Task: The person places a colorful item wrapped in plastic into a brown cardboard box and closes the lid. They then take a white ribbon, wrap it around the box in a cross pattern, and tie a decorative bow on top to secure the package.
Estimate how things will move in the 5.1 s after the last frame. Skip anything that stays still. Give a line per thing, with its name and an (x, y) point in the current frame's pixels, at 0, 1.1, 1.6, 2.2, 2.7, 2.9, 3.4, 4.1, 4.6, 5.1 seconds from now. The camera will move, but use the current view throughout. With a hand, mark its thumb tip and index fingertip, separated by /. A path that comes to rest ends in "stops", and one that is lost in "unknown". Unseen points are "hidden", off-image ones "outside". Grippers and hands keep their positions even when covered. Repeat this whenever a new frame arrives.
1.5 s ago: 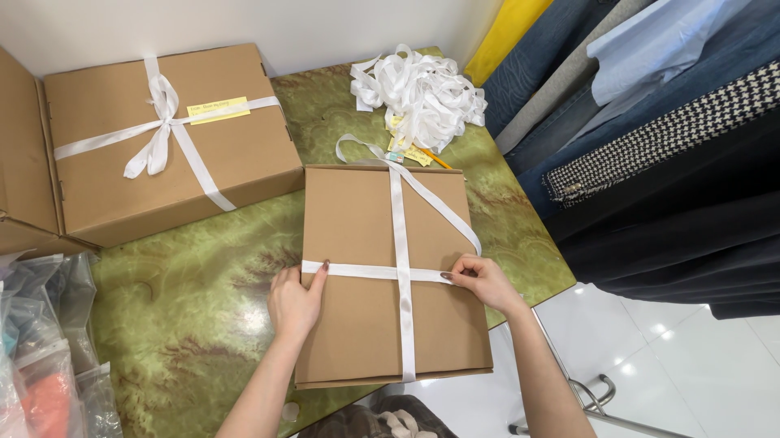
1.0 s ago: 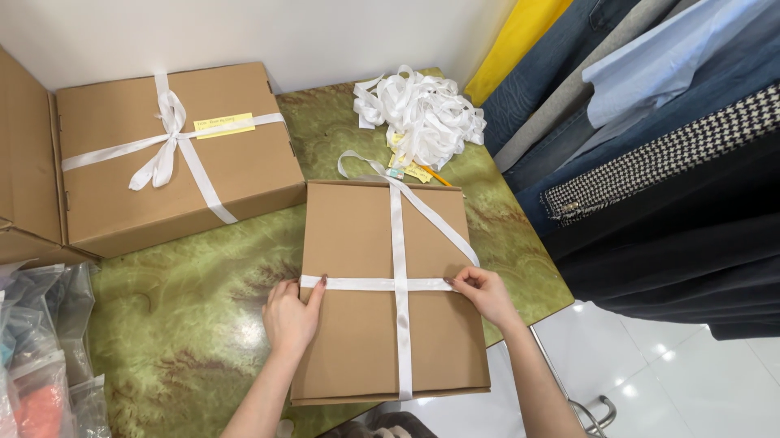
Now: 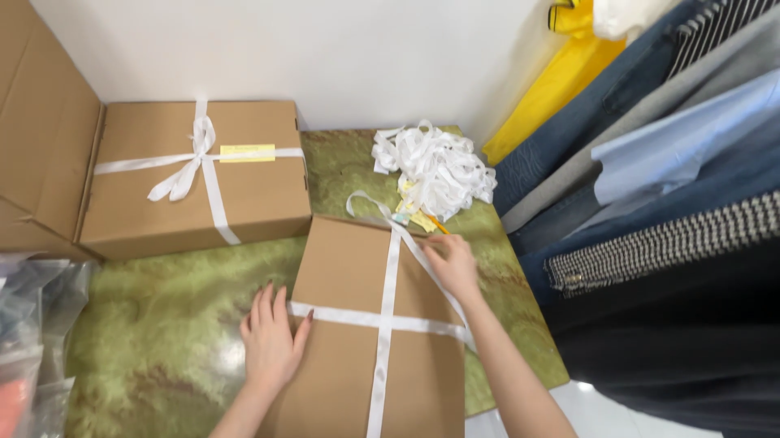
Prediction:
left hand: (308, 316)/(282, 290) (393, 233)/(399, 209) (380, 224)/(377, 228) (354, 250)/(348, 254) (356, 243)/(362, 241) (382, 242)/(390, 237) (380, 255)/(374, 242) (397, 280)/(393, 283) (401, 272)/(403, 277) (384, 259)/(384, 272)
right hand: (426, 246)/(426, 243) (408, 219)/(406, 213) (470, 236)/(465, 219) (522, 240)/(523, 230) (504, 252)/(514, 243) (421, 243)/(414, 217) (443, 256)/(441, 260) (464, 273)/(458, 269) (428, 267)/(423, 265) (397, 257)/(393, 258)

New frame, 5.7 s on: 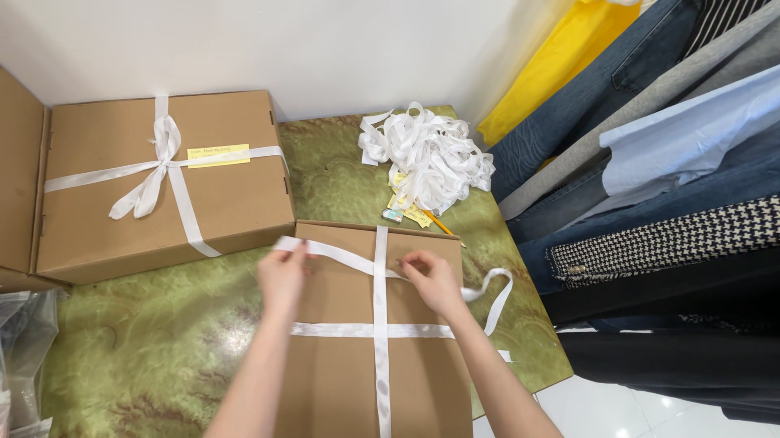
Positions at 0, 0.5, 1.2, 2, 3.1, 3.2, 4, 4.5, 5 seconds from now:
long white ribbon: (380, 330) (376, 330) (369, 334) (363, 341) (380, 330) (381, 331) (387, 329) (375, 327) (371, 327)
left hand: (304, 247)/(309, 252) (157, 250)/(161, 254) (53, 268)/(59, 269) (405, 322)/(407, 270) (415, 300)/(417, 315) (414, 296)/(415, 315) (262, 230)/(270, 258) (314, 224)/(327, 238) (410, 206)/(412, 224)
right hand: (402, 268)/(401, 261) (432, 292)/(433, 285) (336, 301)/(340, 264) (414, 243)/(389, 273) (468, 330)/(461, 337) (476, 334)/(473, 337) (521, 328)/(514, 336) (530, 304)/(519, 314) (472, 269)/(466, 280)

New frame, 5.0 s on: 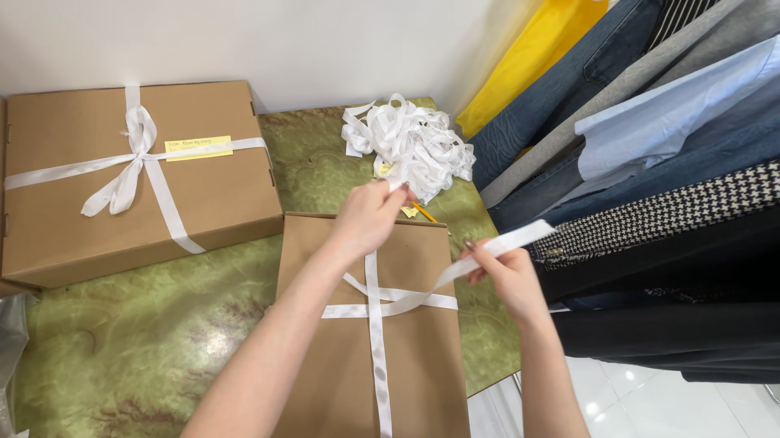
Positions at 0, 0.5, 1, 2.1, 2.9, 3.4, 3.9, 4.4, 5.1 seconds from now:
long white ribbon: (374, 307) (373, 307) (378, 302) (382, 302) (388, 295) (388, 293) (384, 289) stops
left hand: (410, 187)/(410, 205) (495, 219)/(480, 221) (449, 250)/(425, 256) (387, 277)/(382, 276) (372, 273)/(364, 285) (383, 271)/(377, 278) (386, 260)/(374, 282) (379, 267)/(376, 291) (363, 279)/(362, 289)
right hand: (468, 247)/(461, 258) (399, 244)/(397, 251) (385, 255)/(382, 258) (443, 264)/(429, 262) (430, 240)/(417, 259) (394, 241)/(390, 262) (405, 243)/(403, 256) (392, 297)/(392, 269) (406, 295)/(410, 306)

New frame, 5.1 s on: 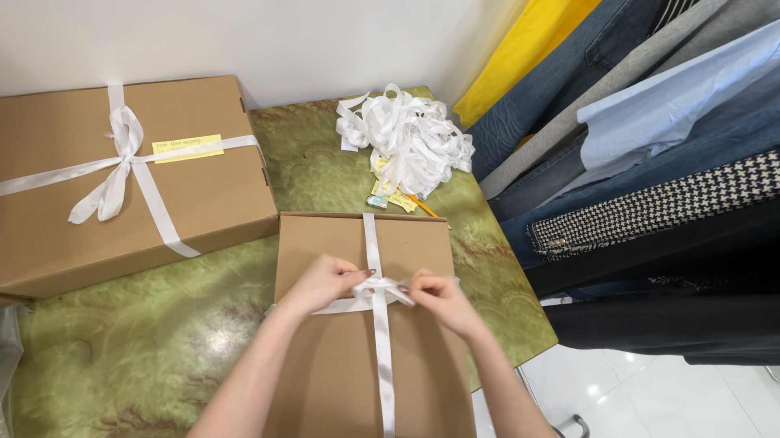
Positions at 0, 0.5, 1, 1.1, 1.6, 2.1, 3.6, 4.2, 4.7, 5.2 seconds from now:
left hand: (363, 278)/(362, 288) (336, 278)/(330, 291) (321, 287)/(315, 303) (317, 287)/(312, 303) (290, 296)/(285, 313) (325, 271)/(315, 291) (382, 275)/(376, 297) (398, 284)/(392, 312) (383, 268)/(396, 291) (387, 265)/(397, 292)
right hand: (407, 293)/(412, 304) (483, 284)/(484, 291) (522, 281)/(527, 290) (529, 280)/(536, 291) (513, 281)/(519, 288) (391, 287)/(385, 262) (421, 301)/(413, 279) (422, 272)/(420, 276) (403, 262)/(392, 274) (386, 281)/(384, 286)

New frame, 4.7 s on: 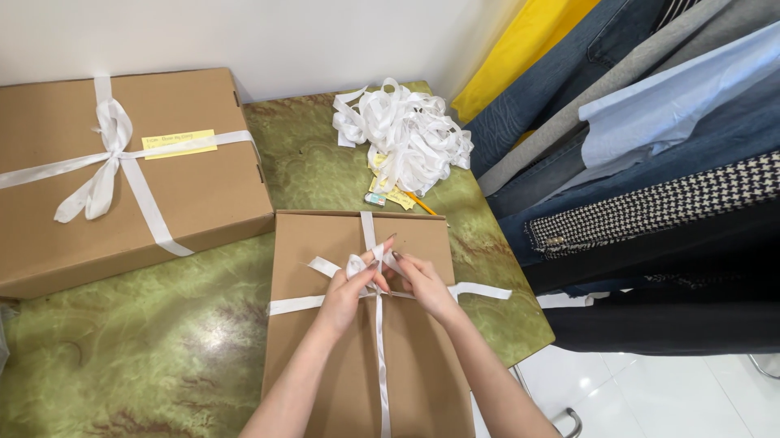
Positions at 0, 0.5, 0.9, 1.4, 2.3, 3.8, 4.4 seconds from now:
left hand: (378, 265)/(391, 290) (382, 263)/(392, 290) (376, 257)/(386, 281) (361, 257)/(372, 283) (350, 267)/(367, 293) (359, 282)/(350, 290) (359, 287)/(351, 288)
right hand: (399, 259)/(387, 271) (381, 279)/(379, 284) (384, 276)/(386, 287) (380, 273)/(379, 280) (394, 268)/(388, 278) (374, 266)/(366, 271) (374, 259)/(374, 269)

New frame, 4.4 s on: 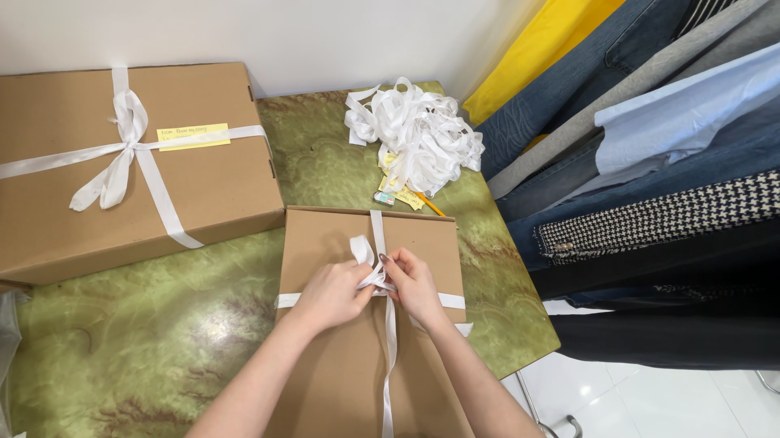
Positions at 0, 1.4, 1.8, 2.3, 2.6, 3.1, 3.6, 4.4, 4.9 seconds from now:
left hand: (369, 287)/(361, 287) (378, 285)/(381, 290) (383, 283)/(387, 288) (379, 280)/(383, 291) (376, 276)/(375, 299) (346, 277)/(350, 292) (345, 258)/(351, 249) (304, 285)/(284, 264) (293, 294)/(277, 279)
right hand: (384, 259)/(384, 269) (375, 266)/(369, 259) (384, 224)/(384, 225) (388, 304)/(391, 292) (394, 295)/(396, 299) (428, 314)/(430, 318) (424, 317)/(425, 321) (405, 269)/(412, 271) (456, 322)/(467, 308)

